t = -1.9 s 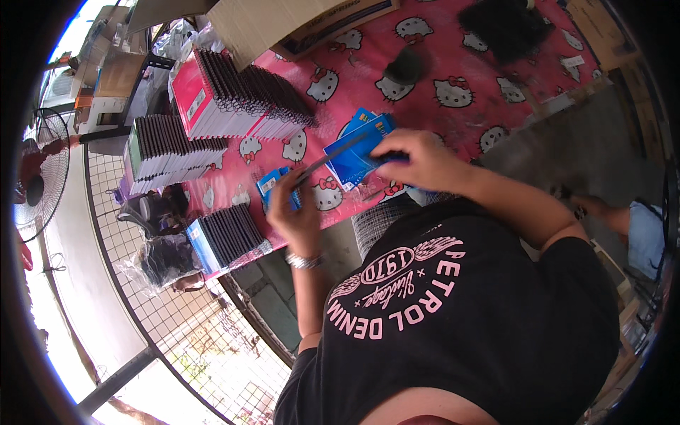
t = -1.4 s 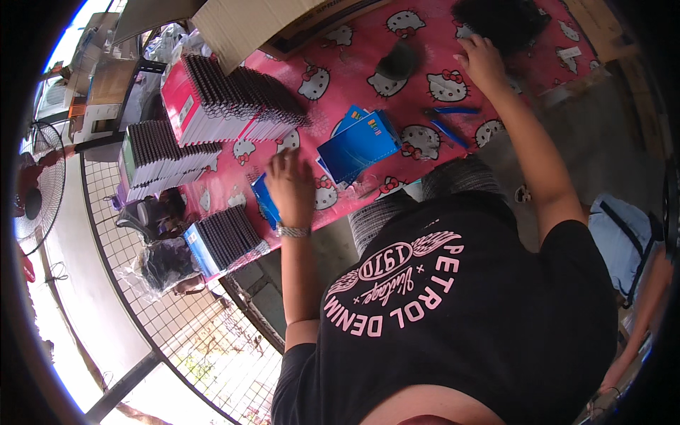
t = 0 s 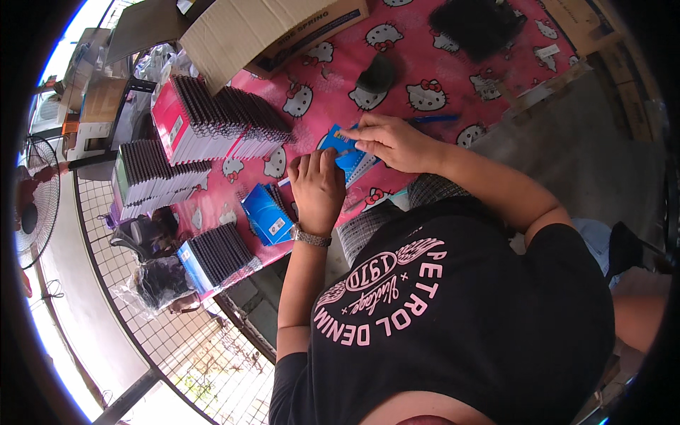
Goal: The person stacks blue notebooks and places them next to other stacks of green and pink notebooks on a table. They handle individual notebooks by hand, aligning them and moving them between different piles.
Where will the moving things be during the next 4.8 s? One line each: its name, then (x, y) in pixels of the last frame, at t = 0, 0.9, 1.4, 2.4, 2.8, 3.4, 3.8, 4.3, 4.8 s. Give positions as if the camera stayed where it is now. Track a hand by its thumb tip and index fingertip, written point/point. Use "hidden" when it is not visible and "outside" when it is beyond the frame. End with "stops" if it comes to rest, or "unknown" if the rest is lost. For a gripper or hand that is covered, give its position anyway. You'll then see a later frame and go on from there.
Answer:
blue-handled pliers: (430, 120) (430, 120) (430, 120) (430, 120) (430, 120) (430, 120) (403, 137) (322, 180) (323, 181)
dark green rubber pad: (377, 74) (377, 74) (344, 98) (344, 145) (332, 148) (387, 79) stops
blue notebook: (324, 165) (331, 156) (321, 164) (338, 164) (338, 168) (337, 156) (337, 159) (328, 148) (329, 147)
black spiral coil: (345, 152) (348, 155) (329, 160) (350, 158) (343, 158) (322, 139) stops
left hand: (333, 164)/(333, 151) (340, 162)/(334, 151) (329, 164)/(314, 156) (340, 167)/(326, 152) (318, 169)/(309, 155) (304, 165)/(299, 160) (302, 170)/(292, 162) (299, 176)/(295, 164) (304, 174)/(299, 169)
right hand: (359, 145)/(343, 131) (346, 157)/(336, 137) (351, 106)/(338, 96) (360, 149)/(338, 146) (350, 147)/(326, 145) (399, 105)/(406, 63) (403, 149)/(401, 114) (341, 192)/(319, 163) (340, 196)/(320, 166)

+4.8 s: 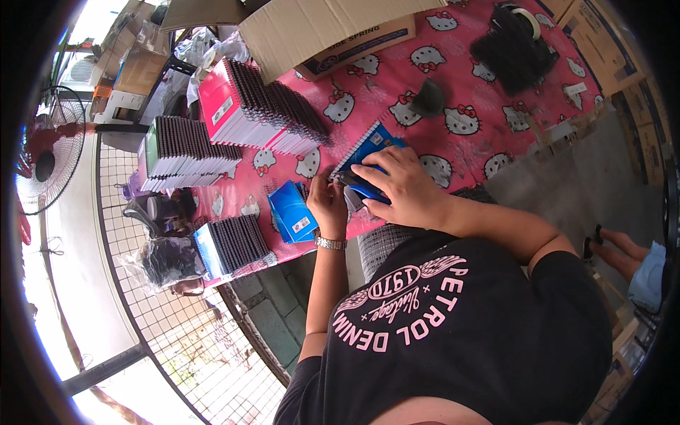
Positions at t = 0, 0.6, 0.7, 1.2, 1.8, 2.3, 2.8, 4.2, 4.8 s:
blue-handled pliers: (359, 185) (361, 196) (372, 213) (475, 145) stops
blue notebook: (367, 154) (351, 157) (347, 168) (289, 206) stops
blue notebook: hidden (384, 164) (384, 164) (384, 164) (387, 165) (375, 171) (371, 167) (385, 157) (386, 157)
black spiral coil: (356, 146) (346, 151) (344, 163) hidden hidden hidden hidden hidden hidden
black spiral coil: hidden hidden hidden hidden hidden hidden (414, 148) (391, 153) (394, 158)
left hand: (336, 178)/(332, 172) (328, 191)/(326, 177) (322, 202)/(317, 189) (310, 214)/(293, 208) (378, 200)/(382, 188) (358, 175)/(357, 157) (354, 167)/(352, 157) (381, 164)/(380, 148) (381, 163)/(380, 152)
right hand: (371, 202)/(357, 170) (363, 211)/(351, 194) (367, 208)/(354, 199) (465, 112)/(467, 100) (482, 62)/(478, 52) (422, 138)/(413, 111) (397, 171)/(405, 121) (398, 159)/(394, 145) (403, 162)/(397, 152)

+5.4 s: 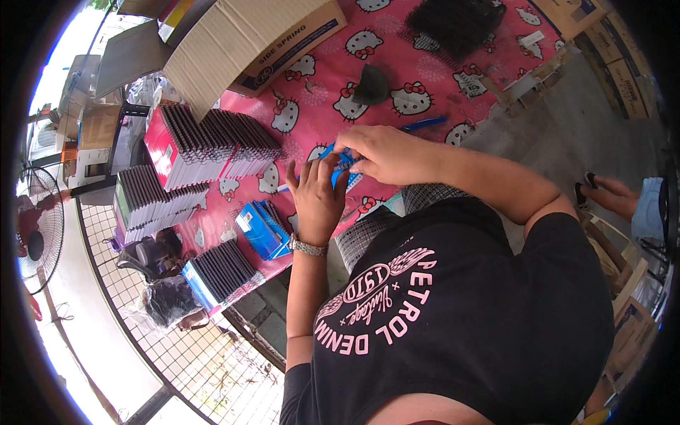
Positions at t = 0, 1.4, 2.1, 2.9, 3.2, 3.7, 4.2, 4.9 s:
blue-handled pliers: (423, 124) (423, 124) (383, 152) (320, 197) (304, 200) (334, 191) (421, 125) (421, 125)
dark green rubber pad: (371, 86) (329, 141) (306, 160) (363, 89) stops
blue notebook: (324, 172) (325, 175) (326, 174) (321, 159) (320, 152) (301, 183) (261, 230) (261, 230)
blue notebook: hidden hidden hidden hidden hidden (324, 186) (335, 172) (313, 176)
black spiral coil: (342, 165) (330, 167) (331, 165) (309, 148) (307, 148) (300, 179) hidden hidden
left hand: (340, 172)/(335, 159) (314, 180)/(303, 168) (311, 174)/(299, 163) (300, 178)/(296, 170) (300, 183)/(297, 177) (270, 214)/(268, 202) (322, 192)/(315, 175) (324, 166)/(319, 155)
right hand: (347, 161)/(340, 148) (340, 161)/(317, 155) (322, 160)/(304, 155) (348, 197)/(332, 165) (332, 205)/(312, 179) (348, 196)/(333, 176) (424, 42)/(427, 34) (343, 193)/(332, 164)

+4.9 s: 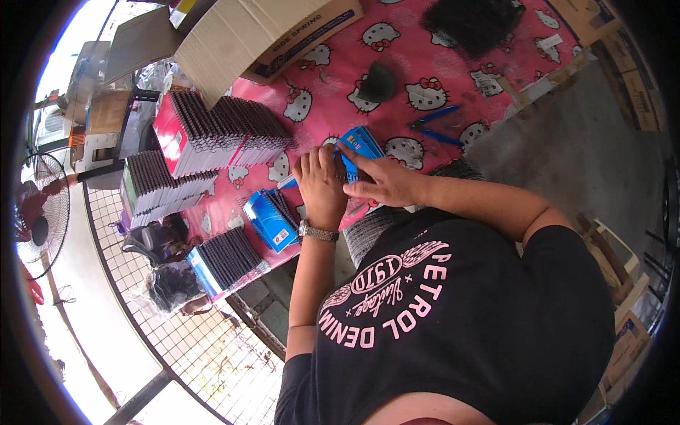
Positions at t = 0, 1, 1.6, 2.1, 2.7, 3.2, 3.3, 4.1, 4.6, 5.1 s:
blue-handled pliers: (433, 124) (433, 124) (433, 124) (433, 124) hidden hidden hidden (340, 193) (333, 201) (426, 124)
dark green rubber pad: (377, 83) (377, 83) (373, 91) (359, 126) (339, 133) (333, 153) (341, 123) (373, 84) stops
blue notebook: (324, 168) (325, 166) (324, 171) (341, 161) (341, 164) (340, 165) (340, 163) (340, 147) (321, 153) (266, 226)
black spiral coil: (341, 167) (346, 156) (341, 160) (349, 154) (347, 157) (347, 157) (345, 156) (337, 139) (321, 143) hidden
left hand: (335, 159)/(331, 147) (346, 163)/(338, 149) (343, 166)/(327, 154) (343, 167)/(329, 157) (332, 169)/(319, 156) (331, 168)/(319, 157) (330, 165)/(318, 157) (324, 175)/(320, 171) (317, 185)/(311, 181) (267, 249)/(262, 249)
right hand: (353, 186)/(343, 156) (365, 155)/(351, 143) (370, 105)/(364, 84) (368, 137)/(346, 139) (353, 152)/(330, 146) (351, 155)/(329, 151) (356, 136)/(336, 123) (356, 196)/(343, 170) (347, 204)/(338, 190) (422, 100)/(423, 86)

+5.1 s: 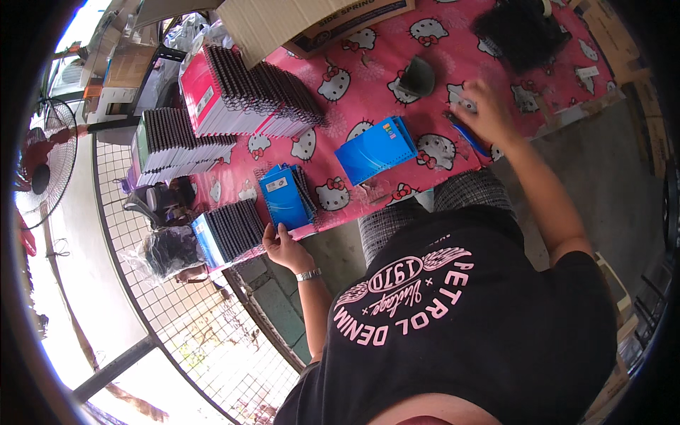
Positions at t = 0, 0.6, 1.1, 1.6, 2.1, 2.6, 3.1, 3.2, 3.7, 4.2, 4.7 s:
dark green rubber pad: (416, 78) (416, 78) (416, 78) (416, 78) (416, 78) (411, 78) (400, 132) (409, 128) (406, 131) (417, 114) (401, 114)
blue notebook: (374, 151) (381, 142) (371, 138) (367, 138) (373, 140) (366, 144) (378, 148) (381, 147) (382, 146) (386, 136) (381, 134)
black spiral coil: hidden hidden (393, 128) (391, 129) (393, 131) (383, 142) (388, 151) (391, 150) (393, 150) (394, 135) (385, 131)
left hand: (279, 223)/(273, 222) (382, 173)/(388, 155) (367, 146)/(367, 133) (378, 140)/(374, 125) (387, 142)/(383, 125) (385, 146)/(381, 133) (390, 158)/(379, 141) (391, 161)/(380, 143) (394, 155)/(386, 142) (385, 144)/(377, 133) (371, 142)/(362, 129)
right hand: (462, 102)/(465, 89) (488, 33)/(485, 25) (407, 129)/(391, 120) (404, 130)/(390, 124) (405, 134)/(392, 113) (401, 95)/(403, 77) (412, 147)/(395, 138) (415, 143)/(397, 138) (422, 146)/(397, 135) (434, 129)/(423, 118) (419, 126)/(408, 117)

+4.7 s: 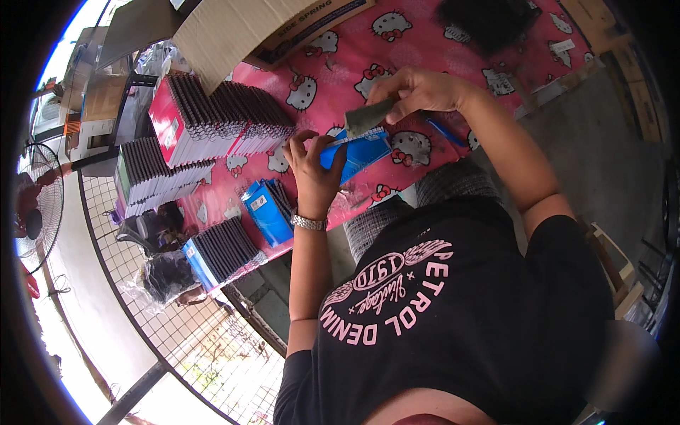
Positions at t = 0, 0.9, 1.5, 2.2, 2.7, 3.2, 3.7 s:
blue-handled pliers: (446, 132) (446, 132) (432, 128) (338, 177) (440, 125) stops
dark green rubber pad: (368, 117) (347, 120) (381, 65) stops
blue notebook: (346, 143) (349, 148) (345, 144) (343, 134) (268, 218) stops
black spiral coil: (355, 136) (353, 140) (338, 121) (332, 120) hidden hidden hidden
left hand: (342, 149)/(331, 138) (338, 147)/(326, 138) (314, 149)/(314, 145) (318, 157)/(315, 153) (247, 198)/(243, 188) (364, 170)/(366, 157) (341, 146)/(336, 125)
right hand: (387, 127)/(376, 119) (365, 130)/(352, 122) (430, 132)/(428, 106) (343, 185)/(333, 162) (431, 80)/(429, 57) (457, 27)/(455, 23) (365, 161)/(358, 121)

